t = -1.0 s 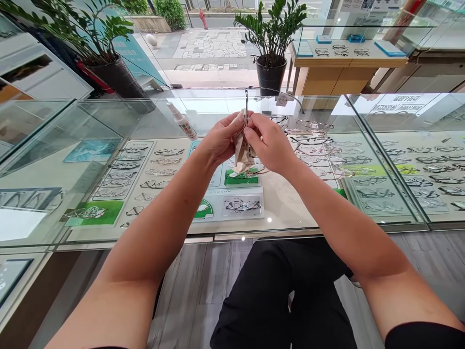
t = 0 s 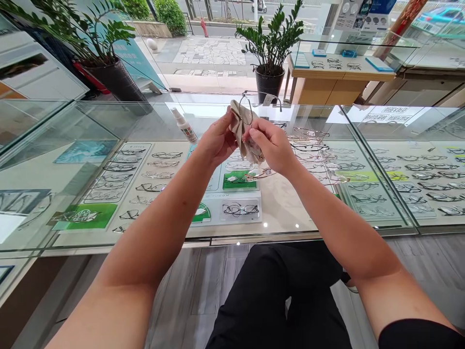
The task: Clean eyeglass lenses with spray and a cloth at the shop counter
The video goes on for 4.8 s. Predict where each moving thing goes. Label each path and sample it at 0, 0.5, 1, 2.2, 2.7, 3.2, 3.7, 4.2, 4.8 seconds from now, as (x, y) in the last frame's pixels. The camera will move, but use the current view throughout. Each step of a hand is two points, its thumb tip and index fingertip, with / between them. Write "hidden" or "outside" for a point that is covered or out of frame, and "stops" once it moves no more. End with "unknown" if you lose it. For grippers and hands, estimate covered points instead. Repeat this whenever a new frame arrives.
beige cleaning cloth: (245, 134) (247, 135) (246, 130) (256, 139) (254, 146) (253, 146) (251, 147) (253, 148) (253, 150)
round thin-rimmed eyeglasses: (246, 121) (243, 125) (243, 124) (266, 108) (258, 114) (260, 114) stops
left hand: (232, 103)/(244, 114) (242, 111)/(241, 124) (244, 111)/(243, 122) (252, 113)/(255, 129) (256, 119)/(261, 134) (264, 134)/(269, 135) (264, 133)/(266, 130) (261, 127)/(265, 128) (263, 128)/(265, 132)
right hand: (251, 129)/(249, 141) (249, 131)/(247, 144) (242, 134)/(244, 147) (267, 104)/(259, 114) (253, 117)/(247, 123) (257, 116)/(250, 120) (255, 115)/(248, 119) (258, 113)/(250, 125) (262, 109)/(253, 121)

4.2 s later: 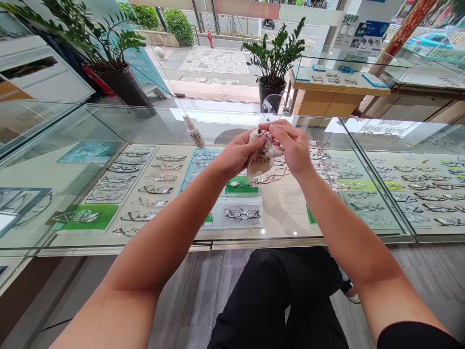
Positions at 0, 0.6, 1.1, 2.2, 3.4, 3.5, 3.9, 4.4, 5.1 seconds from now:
beige cleaning cloth: (260, 155) (261, 157) (261, 155) (263, 149) (232, 153) stops
round thin-rimmed eyeglasses: (270, 126) (271, 127) (272, 126) (270, 128) (275, 124) (271, 126) (262, 136) (275, 141) outside
left hand: (270, 136)/(272, 137) (271, 137)/(272, 141) (270, 133)/(267, 139) (269, 132)/(265, 139) (240, 132)/(234, 130) (247, 137)/(240, 117) (264, 143)/(257, 114) (277, 147)/(266, 122) outside
right hand: (268, 124)/(259, 134) (271, 120)/(261, 130) (271, 124)/(262, 134) (271, 123)/(262, 131) (281, 117)/(279, 128) (277, 122)/(275, 132) (269, 134)/(271, 144) (289, 142)/(284, 150) outside

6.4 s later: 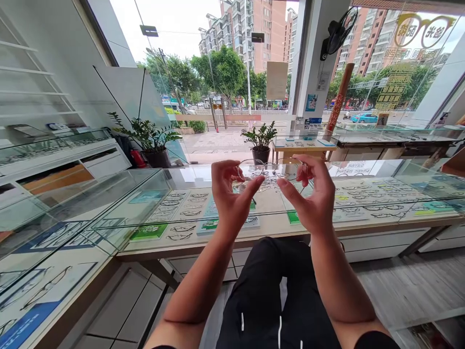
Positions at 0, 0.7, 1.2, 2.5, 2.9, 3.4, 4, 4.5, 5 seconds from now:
round thin-rimmed eyeglasses: (270, 174) (269, 177) (270, 175) (271, 256) (269, 260) (276, 259) (265, 165) (259, 167) (260, 170)
left hand: (264, 178)/(240, 166) (271, 181)/(246, 170) (266, 179)/(244, 168) (266, 255)/(257, 240) (267, 261)/(262, 242) (246, 238)/(244, 220) (212, 199)/(204, 197) stops
right hand: (279, 181)/(293, 160) (282, 183)/(291, 167) (279, 181)/(290, 166) (281, 250)/(279, 247) (272, 256)/(271, 259) (272, 247)/(271, 255) (262, 162)/(264, 164) (260, 161)/(260, 163) (256, 157)/(255, 160)

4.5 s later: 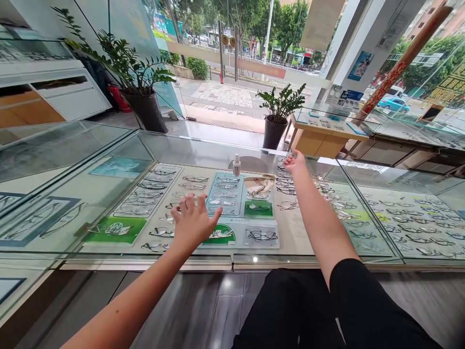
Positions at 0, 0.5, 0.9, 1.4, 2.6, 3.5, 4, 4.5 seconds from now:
white drawer with glass front panel: (283, 267) (283, 267) (283, 267) (276, 281) (298, 300) stops
left hand: (217, 207)/(204, 197) (219, 206)/(205, 196) (221, 205)/(207, 194) (230, 212)/(213, 199) (245, 208)/(216, 199) stops
right hand: (293, 151)/(294, 155) (292, 145)/(287, 148) (316, 180)/(320, 172) (328, 274)/(326, 277) outside (318, 180)/(319, 179) (315, 178)/(317, 177) (316, 177)/(319, 178)

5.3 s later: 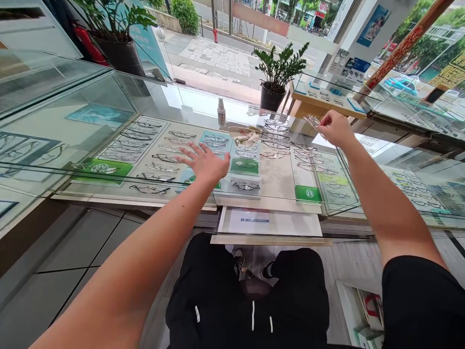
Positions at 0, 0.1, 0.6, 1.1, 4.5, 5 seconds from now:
thin metal-frame eyeglasses: (314, 121) (312, 126) (278, 212) (266, 216) hidden hidden
right hand: (318, 128)/(319, 127) (319, 135)/(320, 132) (292, 219)/(289, 217) (276, 218)/(271, 216) unknown

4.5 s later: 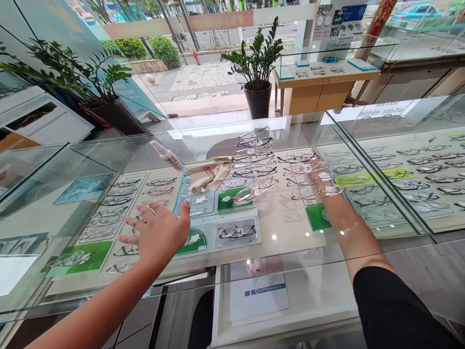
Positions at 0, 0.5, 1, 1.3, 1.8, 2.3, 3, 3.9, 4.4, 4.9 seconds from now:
thin metal-frame eyeglasses: (314, 194) (314, 194) (314, 194) (314, 194) (316, 198) (321, 301) (347, 223) hidden hidden hidden
left hand: (184, 198)/(151, 203) (183, 200)/(149, 204) (186, 198)/(150, 200) (190, 197)/(152, 199) (186, 197)/(150, 200) (189, 197)/(152, 200) (193, 195)/(154, 199) unknown

